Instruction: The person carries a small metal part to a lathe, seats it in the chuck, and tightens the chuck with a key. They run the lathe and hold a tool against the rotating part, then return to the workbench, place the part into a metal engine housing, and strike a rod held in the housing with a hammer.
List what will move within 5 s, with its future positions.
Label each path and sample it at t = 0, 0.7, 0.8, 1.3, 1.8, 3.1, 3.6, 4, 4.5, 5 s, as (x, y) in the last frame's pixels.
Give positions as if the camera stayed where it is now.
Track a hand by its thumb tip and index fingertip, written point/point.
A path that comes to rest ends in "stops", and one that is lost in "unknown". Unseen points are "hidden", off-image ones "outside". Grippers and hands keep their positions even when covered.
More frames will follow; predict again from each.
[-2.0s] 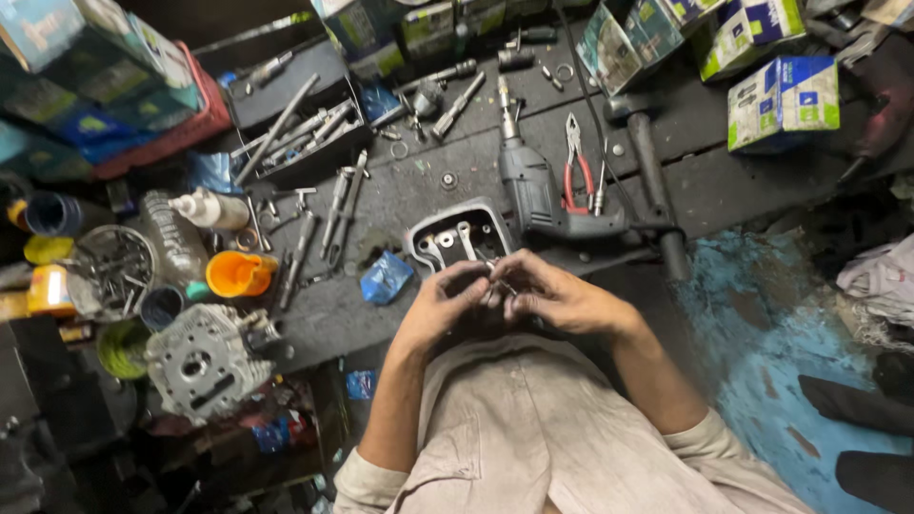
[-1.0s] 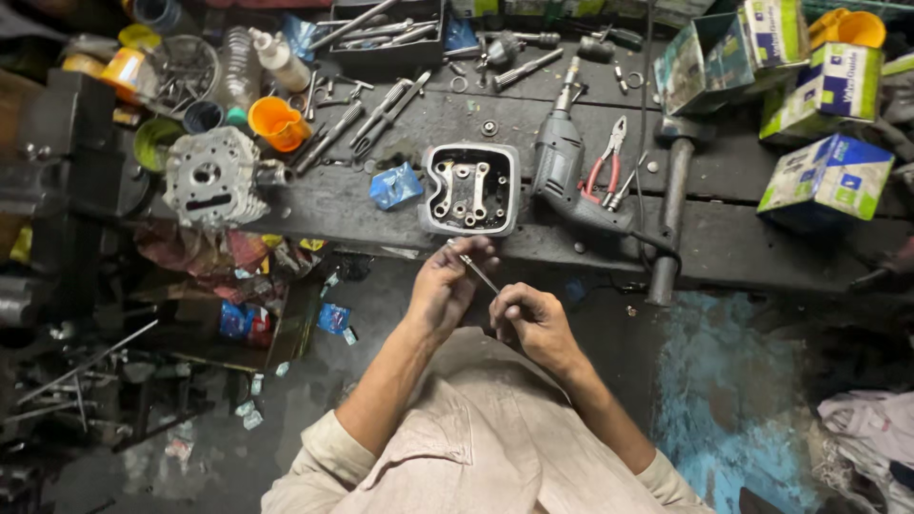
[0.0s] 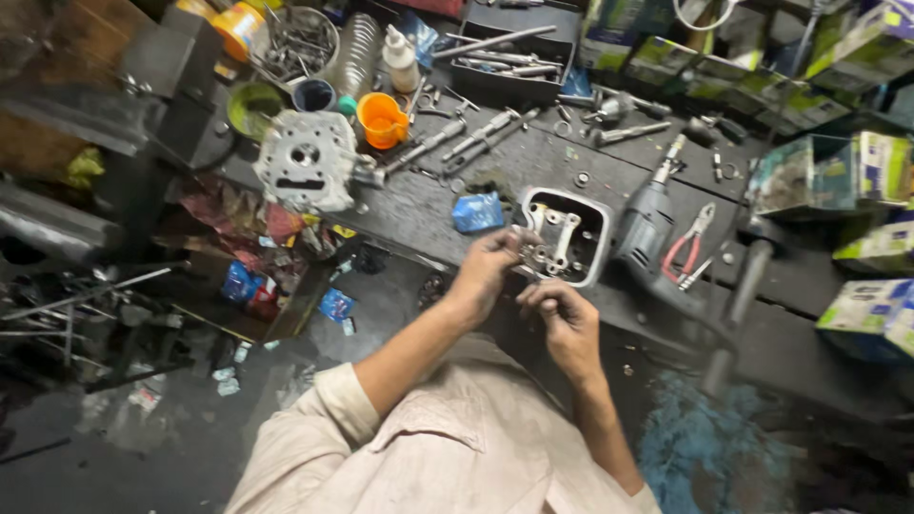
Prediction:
small metal valve guide sleeve: hidden hidden hidden hidden hidden (521, 224) (514, 221) (508, 218) (501, 215) hidden
thin steel engine valve: (530, 277) (544, 245) (546, 240) (556, 217) (572, 214) (523, 220) (521, 238) (517, 227) (512, 213) (513, 220)
left hand: (520, 241)/(538, 248) (589, 186)/(600, 152) (529, 150)/(539, 135) (535, 195)/(540, 194) (544, 208)/(554, 193) (524, 235)/(517, 202) (507, 213)/(506, 228) (516, 246)/(504, 241) (516, 221)/(512, 221) (510, 217)/(503, 223)
right hand: (543, 302)/(533, 303) (579, 195)/(622, 194) (556, 200)/(567, 190) (581, 250)/(576, 254) (601, 234)/(587, 254) (549, 251)/(539, 252) (546, 282)/(529, 263) (536, 271)/(523, 260) (546, 256)/(528, 241) (539, 265)/(527, 251)

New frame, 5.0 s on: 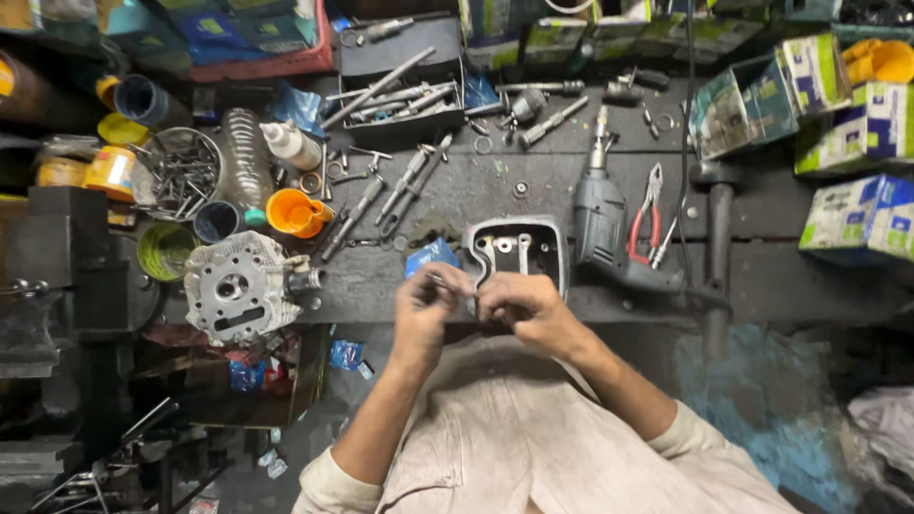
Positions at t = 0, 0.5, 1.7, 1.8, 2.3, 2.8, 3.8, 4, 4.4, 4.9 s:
thin steel engine valve: (460, 290) hidden (559, 169) (556, 170) (544, 201) (544, 201) hidden hidden hidden hidden
left hand: (456, 283)/(453, 288) (490, 298)/(506, 285) (435, 313)/(432, 303) (429, 311)/(425, 301) (478, 343)/(463, 319) (422, 409)/(385, 385) outside outside outside outside
right hand: (504, 317)/(485, 315) (505, 281)/(520, 265) (559, 169)/(557, 160) (560, 164)/(558, 155) (545, 198)/(536, 189) (408, 400)/(396, 380) outside outside outside outside

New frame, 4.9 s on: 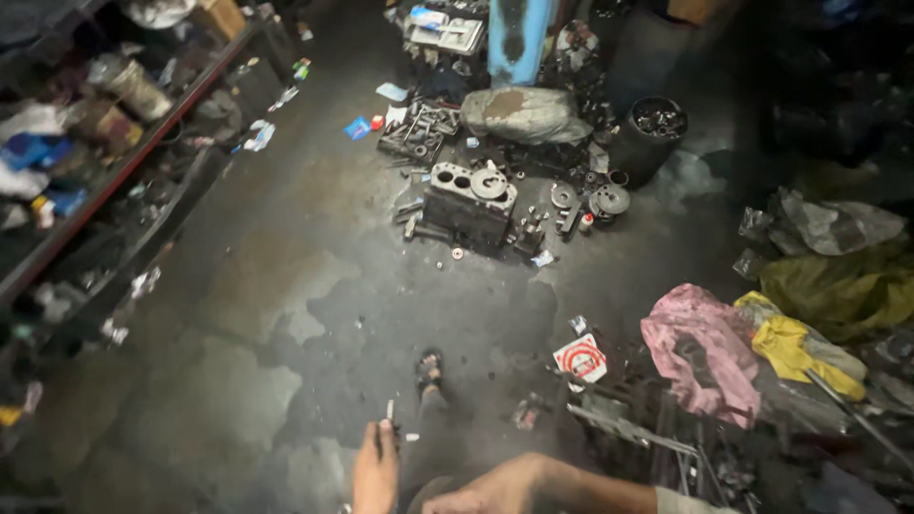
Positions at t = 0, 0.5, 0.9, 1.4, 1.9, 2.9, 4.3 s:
small metal valve guide sleeve: (390, 410) (363, 230) (500, 138) (746, 149) (791, 84) outside hidden
left hand: (384, 425)/(388, 433) (356, 235)/(356, 249) (492, 137)/(489, 147) (735, 145)/(726, 148) (785, 80)/(784, 78) outside outside
right hand: outside/(446, 509) (383, 277)/(378, 265) (464, 208)/(462, 195) (668, 142)/(664, 128) (774, 92)/(767, 79) (886, 6)/(874, 12) outside

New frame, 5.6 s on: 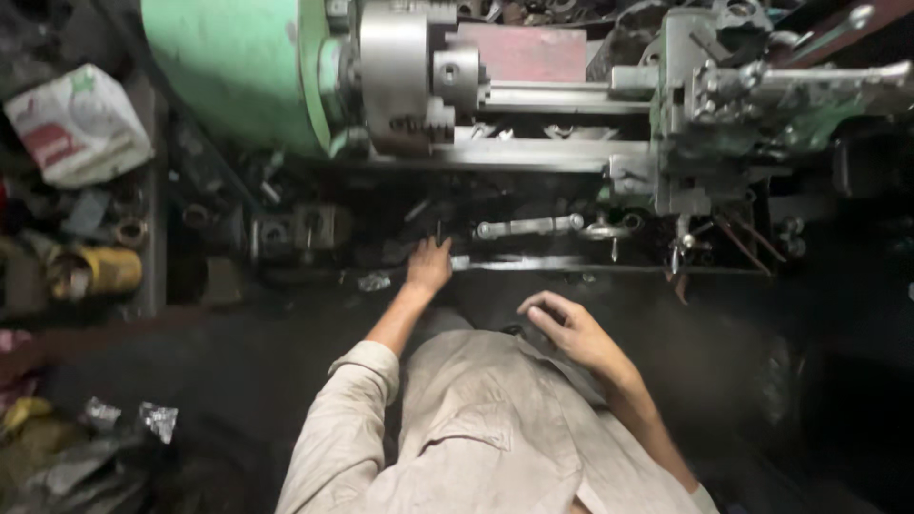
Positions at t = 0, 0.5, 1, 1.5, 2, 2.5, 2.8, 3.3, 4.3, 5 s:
steel chuck key: hidden hidden hidden hidden hidden (426, 252) (419, 250) (475, 232) (471, 58) (472, 52)
left hand: (452, 251)/(453, 232) (443, 242)/(444, 240) (442, 239)/(443, 241) (445, 245)/(440, 242) (435, 241)/(436, 242) (419, 237)/(418, 234) (393, 260)/(384, 252) (466, 232)/(461, 239) (436, 80)/(452, 40) (444, 74)/(456, 43)
right hand: (532, 312)/(524, 311) (500, 249)/(492, 253) (543, 205)/(535, 209) (543, 175)/(533, 181) (485, 219)/(505, 238) (492, 216)/(516, 245) (485, 213)/(513, 240) (496, 207)/(505, 211) (553, 200)/(557, 201) (560, 164)/(549, 147)

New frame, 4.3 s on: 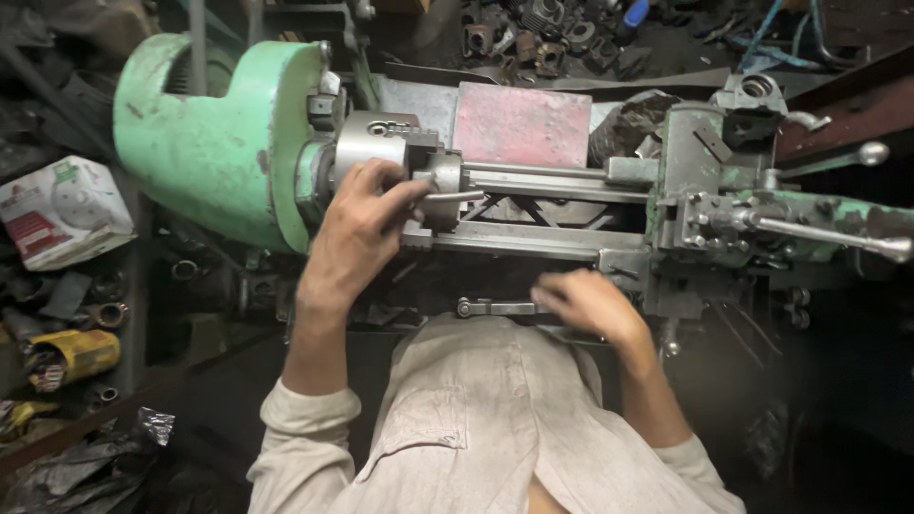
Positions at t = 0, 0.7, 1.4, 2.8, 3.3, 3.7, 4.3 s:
steel chuck key: (446, 197) (451, 178) (424, 188) (434, 195) (438, 183) (429, 179) (420, 181)
left hand: (409, 214)/(425, 184) (422, 197)/(434, 172) (450, 207)/(433, 183) (431, 233)/(420, 212) (446, 188)/(449, 149) (442, 159)/(418, 131) (440, 160)/(409, 125)
right hand: (536, 299)/(542, 295) (546, 263)/(537, 241) (487, 197)/(488, 186) (478, 200)/(480, 183) (483, 202)/(484, 189) stops

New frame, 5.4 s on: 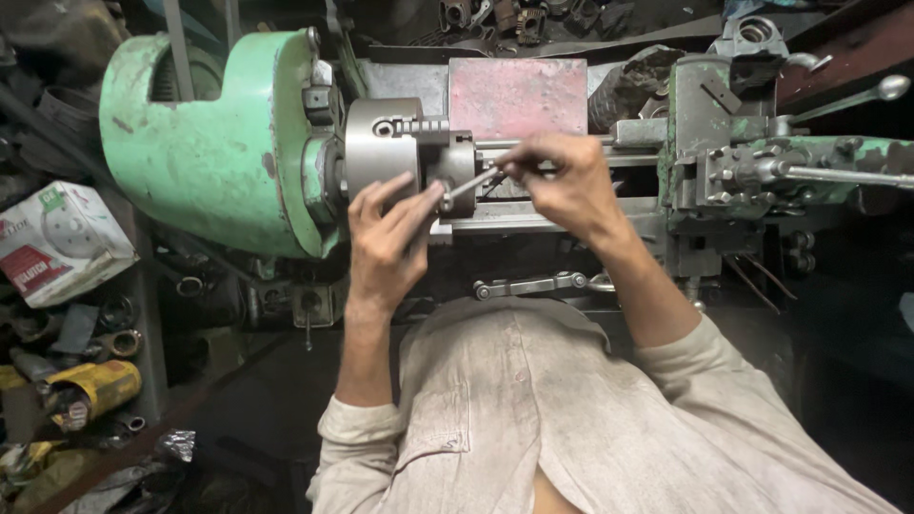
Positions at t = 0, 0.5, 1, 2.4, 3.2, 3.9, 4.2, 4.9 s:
steel chuck key: (468, 186) (483, 242) (487, 243) (550, 294) (594, 229) (590, 231) (587, 235) (567, 220)
round steel lathe chuck: (398, 161) (401, 167) (399, 167) (399, 167) (399, 167) (400, 166) (399, 171) (400, 182)
left hand: (428, 220)/(439, 186) (441, 269)/(453, 248) (445, 257)/(457, 244) (342, 306)/(292, 291) (354, 258)/(350, 260) (368, 205)/(341, 177) (362, 134)/(327, 109) (386, 267)/(370, 262)
right hand: (511, 168)/(503, 166) (552, 232)/(538, 228) (785, 179)/outside (552, 279)/(541, 294) (591, 228)/(582, 229) (583, 231)/(577, 231) (582, 235)/(576, 238) (557, 217)/(557, 225)

